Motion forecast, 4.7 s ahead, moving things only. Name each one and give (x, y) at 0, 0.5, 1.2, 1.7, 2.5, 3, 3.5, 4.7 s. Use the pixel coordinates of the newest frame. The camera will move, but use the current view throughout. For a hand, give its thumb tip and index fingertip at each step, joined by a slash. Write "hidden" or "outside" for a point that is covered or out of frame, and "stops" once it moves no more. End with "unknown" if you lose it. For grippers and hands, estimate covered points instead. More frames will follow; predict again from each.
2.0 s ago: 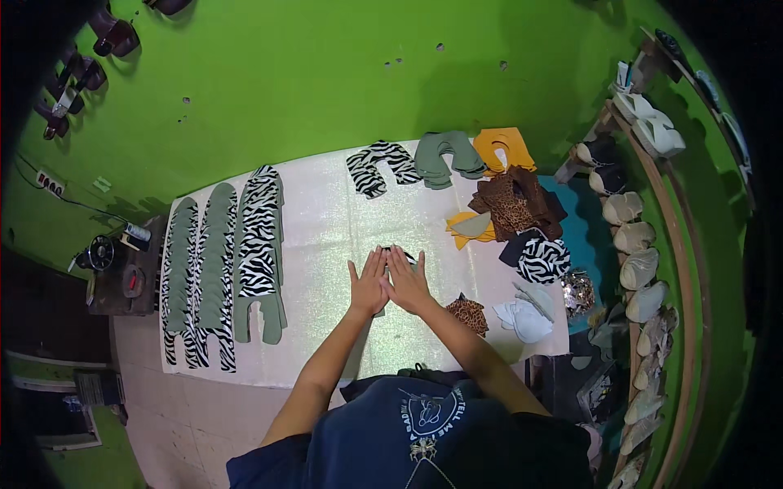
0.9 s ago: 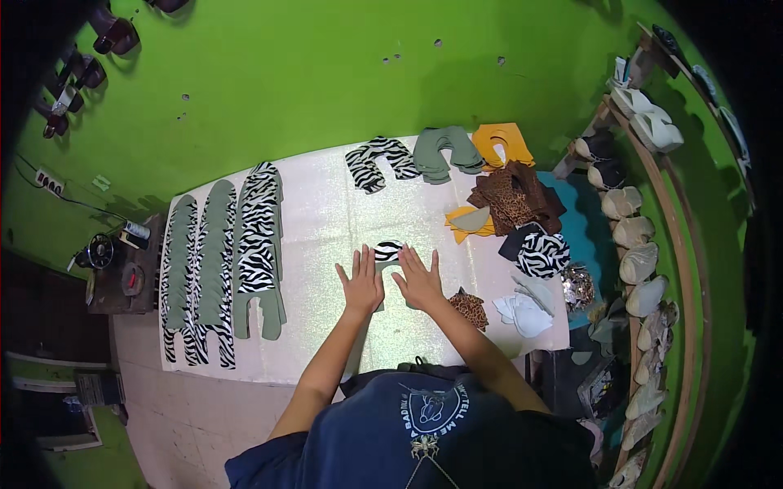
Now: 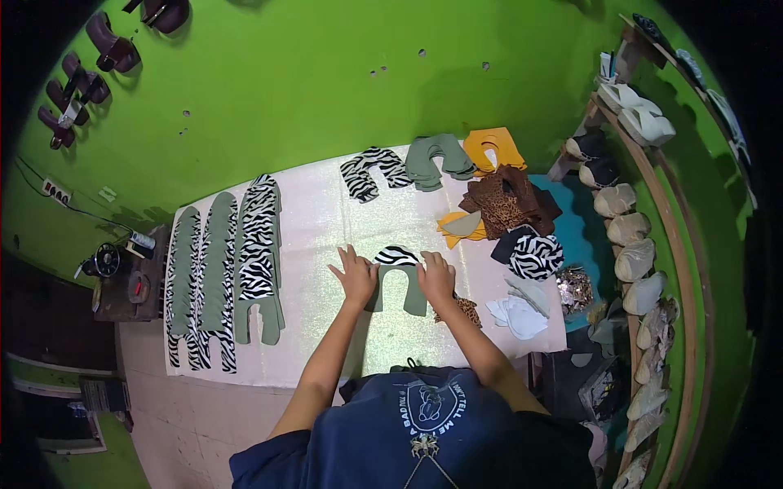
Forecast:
green U-shaped shoe upper with zebra toe cap: (396, 267) (382, 277) (284, 328) (239, 340) (256, 310) stops
left hand: (376, 265)/(366, 265) (360, 279)/(353, 282) (285, 331)/(284, 329) (244, 337)/(243, 335) (260, 303)/(260, 304) (257, 303)/(255, 301) (257, 309)/(253, 302) (281, 311)/(275, 292)
right hand: (418, 266)/(422, 253) (402, 272)/(403, 267) (320, 311)/(322, 306) (276, 327)/(278, 321) (286, 300)/(290, 293) (288, 300)/(292, 291) (285, 313)/(288, 301) (281, 312)/(280, 293)

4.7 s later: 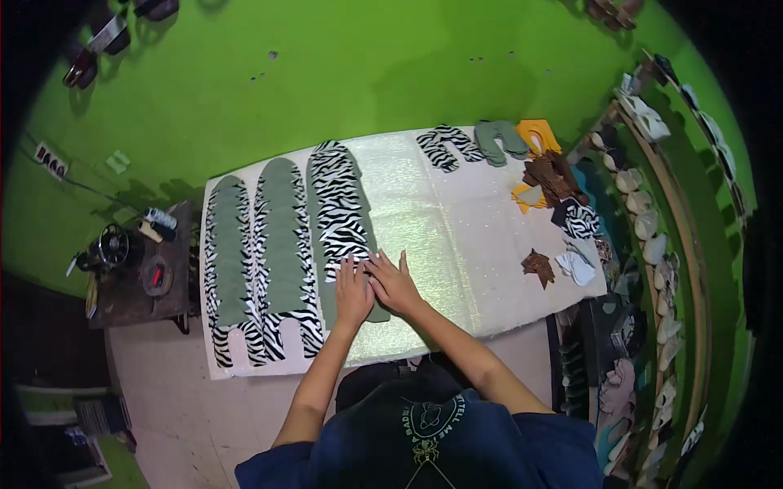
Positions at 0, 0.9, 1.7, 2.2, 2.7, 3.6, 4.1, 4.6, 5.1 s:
green U-shaped fabric piece: (497, 130) (497, 130) (497, 130) (491, 135) (493, 135) (507, 195) (496, 226) (496, 231) (502, 233)
green U-shaped fabric piece with beige backing: hidden hidden hidden hidden hidden (502, 160) (494, 181) (488, 186) (496, 130)
left hand: (369, 282)/(359, 262) (480, 207)/(478, 195) (476, 152)/(471, 141) (473, 148)/(475, 130) (473, 147)/(477, 137) (492, 199)/(489, 192) (486, 230)/(485, 224) (490, 232)/(487, 226) (500, 225)/(498, 219)
right hand: (373, 281)/(369, 261) (507, 229)/(505, 223) (514, 159)/(512, 155) (499, 142)/(496, 129) (503, 137)/(501, 133) (521, 196)/(520, 188) (505, 225)/(500, 217) (488, 193)/(480, 186) (502, 134)/(503, 125)

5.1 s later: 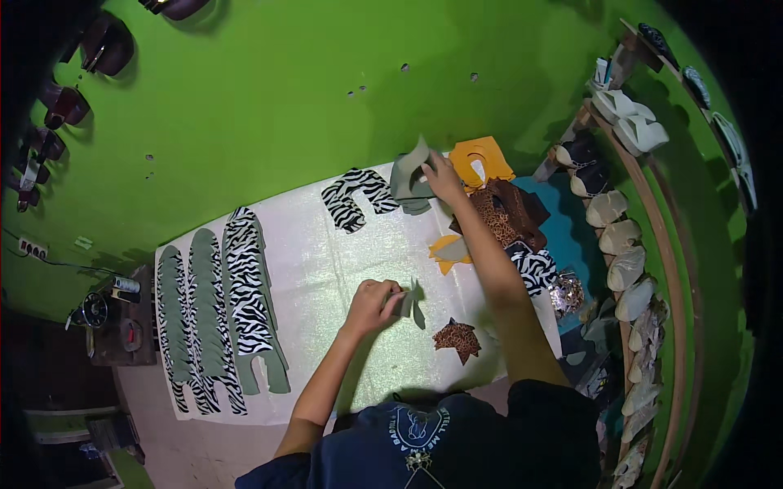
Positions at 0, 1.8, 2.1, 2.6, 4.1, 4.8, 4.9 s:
green U-shaped fabric piece: (410, 302) (388, 321) stops
zebra-print toe cap piece: hidden hidden hidden (527, 270) (523, 267) (464, 284) (444, 295)
left hand: (398, 298)/(396, 292) (387, 340)/(387, 319) (426, 333)/(430, 313) (483, 303)/(488, 287) (508, 279)/(505, 274) (455, 302)/(447, 295) (435, 306)/(427, 292)
right hand: (420, 170)/(423, 156) (395, 341)/(405, 317) (434, 333)/(438, 316) (510, 309)/(512, 301) (528, 282)/(537, 271) (478, 290)/(481, 272) (461, 297)/(458, 278)

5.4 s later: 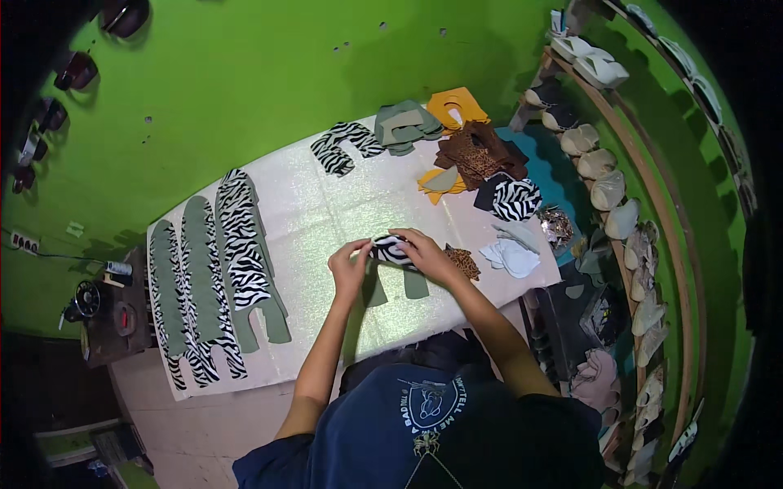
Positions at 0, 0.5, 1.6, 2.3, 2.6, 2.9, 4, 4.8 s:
zebra-print toe cap piece: (390, 249) (394, 234) (384, 245) stops
left hand: (368, 246)/(367, 241) (368, 251)/(360, 244) (365, 262)/(355, 255) (362, 265)/(355, 259) (363, 266)/(355, 259) (363, 267)/(361, 259) (379, 270)/(385, 253) (381, 268)/(385, 253)
right hand: (401, 246)/(393, 229) (413, 232)/(408, 222) (398, 241)/(396, 234) stops

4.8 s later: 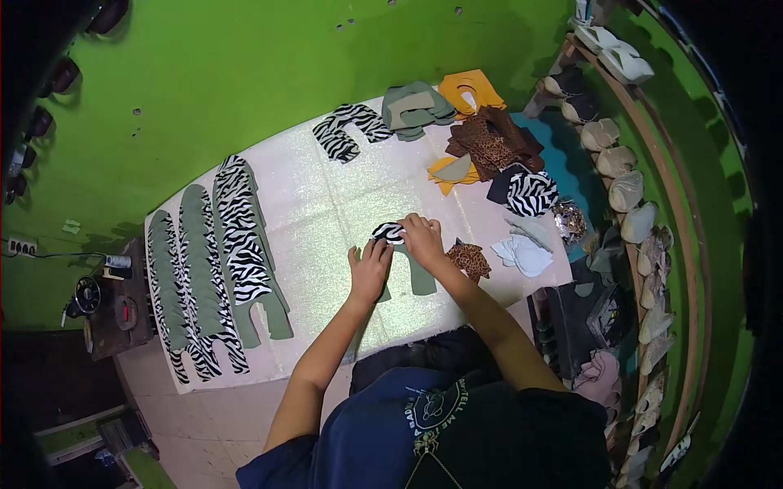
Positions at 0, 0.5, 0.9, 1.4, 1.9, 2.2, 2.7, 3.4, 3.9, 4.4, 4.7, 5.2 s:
green U-shaped fabric piece: (400, 249) (400, 249) (400, 249) (400, 249) (400, 249) (400, 249) (400, 249) (400, 249) (389, 261) (391, 264) (387, 298) (352, 374)
zebra-print toe cap piece: (389, 232) (391, 233) (391, 233) (391, 233) (391, 233) (391, 233) (391, 233) (391, 233) (392, 231) (391, 228) (382, 253) (345, 307)
left hand: (386, 260)/(390, 245) (383, 264)/(387, 246) (379, 261)/(382, 242) (382, 258)/(386, 234) (395, 262)/(384, 235) (387, 263)/(378, 237) (383, 264)/(379, 237) (383, 262)/(373, 237) (372, 246)/(360, 242) (369, 246)/(362, 244) (359, 270)/(352, 268) (328, 330)/(321, 330)
right hand: (402, 236)/(399, 224) (389, 264)/(390, 239) (387, 267)/(392, 240) (400, 265)/(403, 240) (405, 266)/(404, 242) (401, 265)/(402, 240) (385, 257)/(387, 230) unknown

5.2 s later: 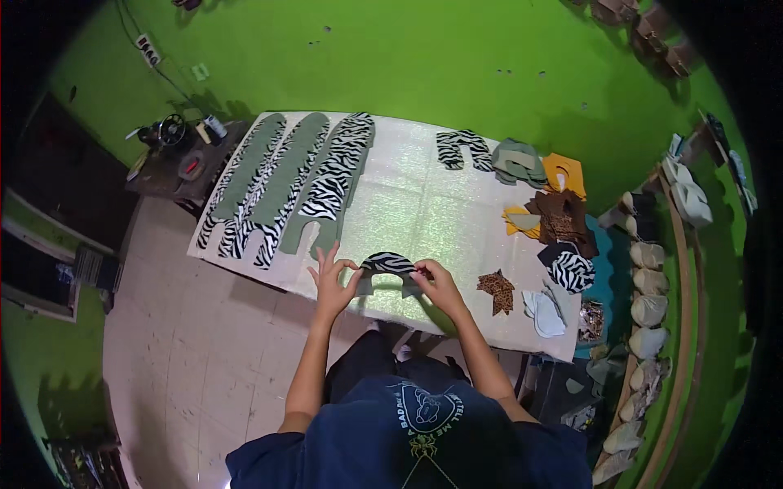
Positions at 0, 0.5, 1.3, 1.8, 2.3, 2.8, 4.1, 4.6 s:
green U-shaped fabric piece: (388, 275) (327, 270) (315, 237) (317, 244) (318, 244) (317, 243) (321, 230) (323, 231)
zebra-print toe cap piece: (388, 263) (332, 257) (327, 228) (329, 237) (329, 236) (329, 237) (333, 221) (333, 222)
left hand: (361, 274)/(355, 271) (307, 266)/(302, 265) (303, 233)/(301, 232) (303, 238)/(300, 240) (302, 248)/(296, 252) (310, 237)/(303, 241) (313, 224)/(311, 227) (314, 225)/(313, 229)
right hand: (413, 275)/(415, 270) (354, 272)/(357, 267) (340, 242)/(344, 242) (342, 251)/(349, 248) (343, 250)/(348, 248) (341, 250)/(348, 246) (347, 233)/(353, 228) (350, 236)/(357, 230)

